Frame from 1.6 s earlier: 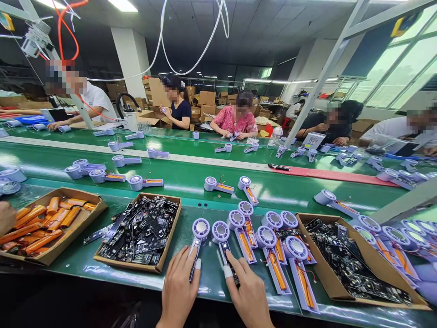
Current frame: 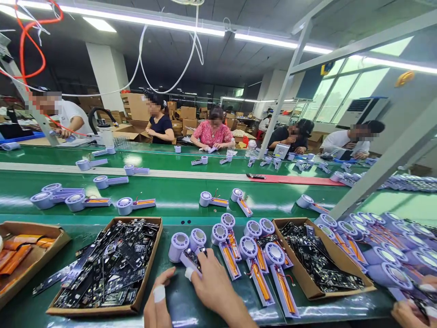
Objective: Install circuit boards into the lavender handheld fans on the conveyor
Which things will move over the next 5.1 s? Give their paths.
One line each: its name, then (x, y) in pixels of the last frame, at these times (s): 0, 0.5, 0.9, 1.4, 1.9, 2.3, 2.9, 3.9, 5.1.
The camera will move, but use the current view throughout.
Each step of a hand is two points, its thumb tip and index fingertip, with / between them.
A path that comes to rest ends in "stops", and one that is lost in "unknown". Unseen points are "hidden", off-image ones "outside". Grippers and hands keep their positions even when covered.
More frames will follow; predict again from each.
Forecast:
lavender handheld fan: (184, 251) (246, 190) (274, 210) stops
lavender handheld fan: (200, 246) (256, 192) (261, 194) (274, 217) stops
lavender handheld fan: (212, 200) (212, 200) (212, 200) (217, 201) (176, 225) (187, 282) (190, 278) (191, 278) (182, 275)
lavender handheld fan: (240, 200) (240, 200) (240, 200) (227, 196) (196, 216) (206, 264) (208, 262) (209, 262) (208, 272)
black circuit board: hidden hidden hidden hidden hidden hidden hidden (117, 219) (172, 297)
left hand: (158, 287)/(171, 274) (186, 286)/(187, 278) unknown
right hand: (197, 270)/(195, 263) (248, 196)/(251, 192) (248, 201)/(249, 197) (226, 203)/(226, 200) (199, 228)/(205, 232) (203, 279)/(206, 265) (207, 281)/(206, 266) (207, 282)/(205, 266) (200, 279)/(194, 281)

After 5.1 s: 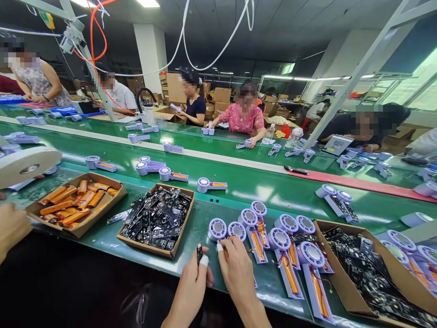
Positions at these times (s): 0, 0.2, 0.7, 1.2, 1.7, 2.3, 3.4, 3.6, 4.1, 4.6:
lavender handheld fan: (219, 237) (218, 244) (218, 245) (219, 247) (218, 256) (216, 254) (214, 252) (213, 253) stops
black circuit board: (199, 253) (200, 255) (210, 262) (205, 253) (198, 258) (196, 255) (196, 259) (201, 264) (207, 265) (207, 261)
left hand: (206, 258)/(210, 251) (206, 255)/(211, 254) (217, 261)/(223, 262) (219, 255)/(221, 258) (214, 257)/(213, 259) (213, 251)/(210, 262) (204, 259)/(205, 258) (207, 265)/(209, 264) (203, 272)/(211, 264) (201, 268)/(210, 275)
right hand: (224, 248)/(219, 248) (227, 256)/(219, 257) (227, 264)/(218, 263) (223, 262)/(219, 247) (227, 263)/(216, 253) (218, 261)/(209, 257) (219, 263)/(212, 262) (219, 262)/(212, 262) (218, 262)/(213, 265) (219, 261)/(211, 257)

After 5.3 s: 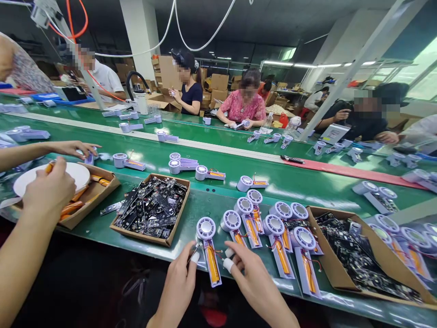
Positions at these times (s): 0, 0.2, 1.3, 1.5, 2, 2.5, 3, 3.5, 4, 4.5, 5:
black circuit board: (193, 252) (192, 253) (198, 252) (199, 253) (197, 252) (198, 255) (199, 255) (199, 256) (196, 256) (198, 260) (201, 255)
left hand: (195, 255)/(196, 242) (193, 256)/(194, 243) (195, 258)/(201, 254) (195, 254)/(201, 253) (198, 258)/(203, 255) (198, 261)/(202, 251) (196, 258)/(203, 250) (197, 257)/(203, 251) (193, 263)/(205, 243) (193, 273)/(212, 254) (196, 270)/(215, 248)
right hand: (231, 263)/(222, 246) (227, 268)/(208, 255) (205, 249)/(205, 246) (209, 253)/(204, 253) (208, 259)/(199, 261) (212, 252)/(203, 251) (211, 252)/(203, 243) (211, 252)/(205, 248) (227, 259)/(214, 259) (208, 245)/(206, 245) (212, 252)/(205, 249)

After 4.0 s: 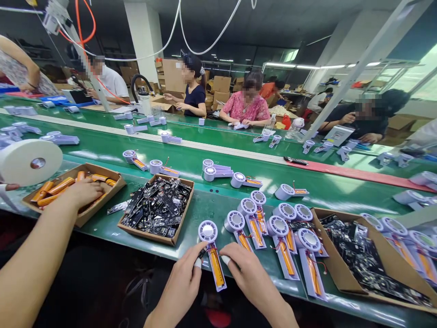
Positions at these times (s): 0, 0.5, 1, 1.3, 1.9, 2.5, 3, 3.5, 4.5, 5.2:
left hand: (198, 262)/(209, 243) (197, 272)/(216, 253) (201, 269)/(219, 248) (201, 264)/(205, 242) (206, 263)/(211, 248) (207, 261)/(209, 250) (206, 263)/(209, 252) (207, 263)/(210, 252) (209, 260)/(212, 250) (209, 257)/(213, 249)
right hand: (231, 259)/(218, 258) (213, 244)/(211, 245) (217, 251)/(210, 248) (219, 248)/(214, 240) (219, 254)/(210, 248) (220, 255)/(209, 247) (219, 257)/(207, 248) (221, 257)/(210, 248) (216, 250)/(209, 245) (215, 249)/(212, 246)

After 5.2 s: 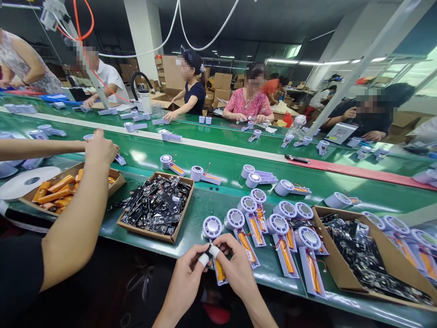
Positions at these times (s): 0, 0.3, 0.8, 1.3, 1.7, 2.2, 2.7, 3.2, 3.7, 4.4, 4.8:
lavender handheld fan: (215, 243) (215, 244) (213, 241) (203, 245) (204, 240) (208, 250) (217, 247) (213, 239) (204, 238) (215, 218) (215, 218)
black circuit board: (208, 253) (208, 254) (215, 270) (228, 264) (218, 255) (223, 264) (222, 265) (213, 258) (210, 252) (196, 225) (196, 225)
left hand: (208, 255)/(213, 247) (207, 254)/(212, 249) (202, 248)/(208, 244) (211, 244)/(214, 236) (205, 247)/(207, 235) (207, 248)/(214, 239) (211, 247)/(213, 236) (210, 244)/(206, 231) (208, 240)/(211, 234) unknown
right hand: (214, 247)/(212, 244) (213, 246)/(209, 244) (216, 247)/(211, 239) (219, 246)/(216, 239) (224, 256)/(223, 261) (218, 255)/(223, 277) (218, 267)/(219, 249) (218, 273)/(217, 238) (210, 269)/(212, 240) (225, 255)/(220, 239) (254, 229)/(249, 238)

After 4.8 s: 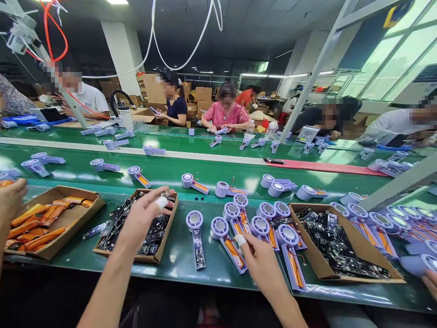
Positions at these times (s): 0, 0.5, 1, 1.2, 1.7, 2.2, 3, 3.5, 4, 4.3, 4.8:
lavender handheld fan: (227, 241) (224, 238) (224, 237) (226, 238) (222, 245) (220, 248) (219, 258) stops
black circuit board: (168, 203) (217, 253) (197, 259) (203, 258) (208, 255) (202, 259) (193, 262) (200, 265) stops
left hand: (166, 201)/(172, 194) (221, 261)/(220, 255) (210, 252)/(208, 259) (211, 249)/(213, 252) (218, 252)/(222, 252) (216, 255)/(218, 259) (199, 262)/(201, 262) (206, 263)/(209, 277) (203, 267)/(211, 276) (205, 264)/(208, 279) (204, 265)/(208, 260)
right hand: (237, 236)/(234, 245) (234, 244)/(227, 245) (230, 242)/(224, 240) (227, 243)/(228, 240) (233, 265)/(221, 262) (234, 262)/(223, 253) (219, 263)/(210, 264) (218, 259)/(213, 268) (217, 259)/(212, 264) (215, 260)/(206, 262) (235, 254)/(229, 253)

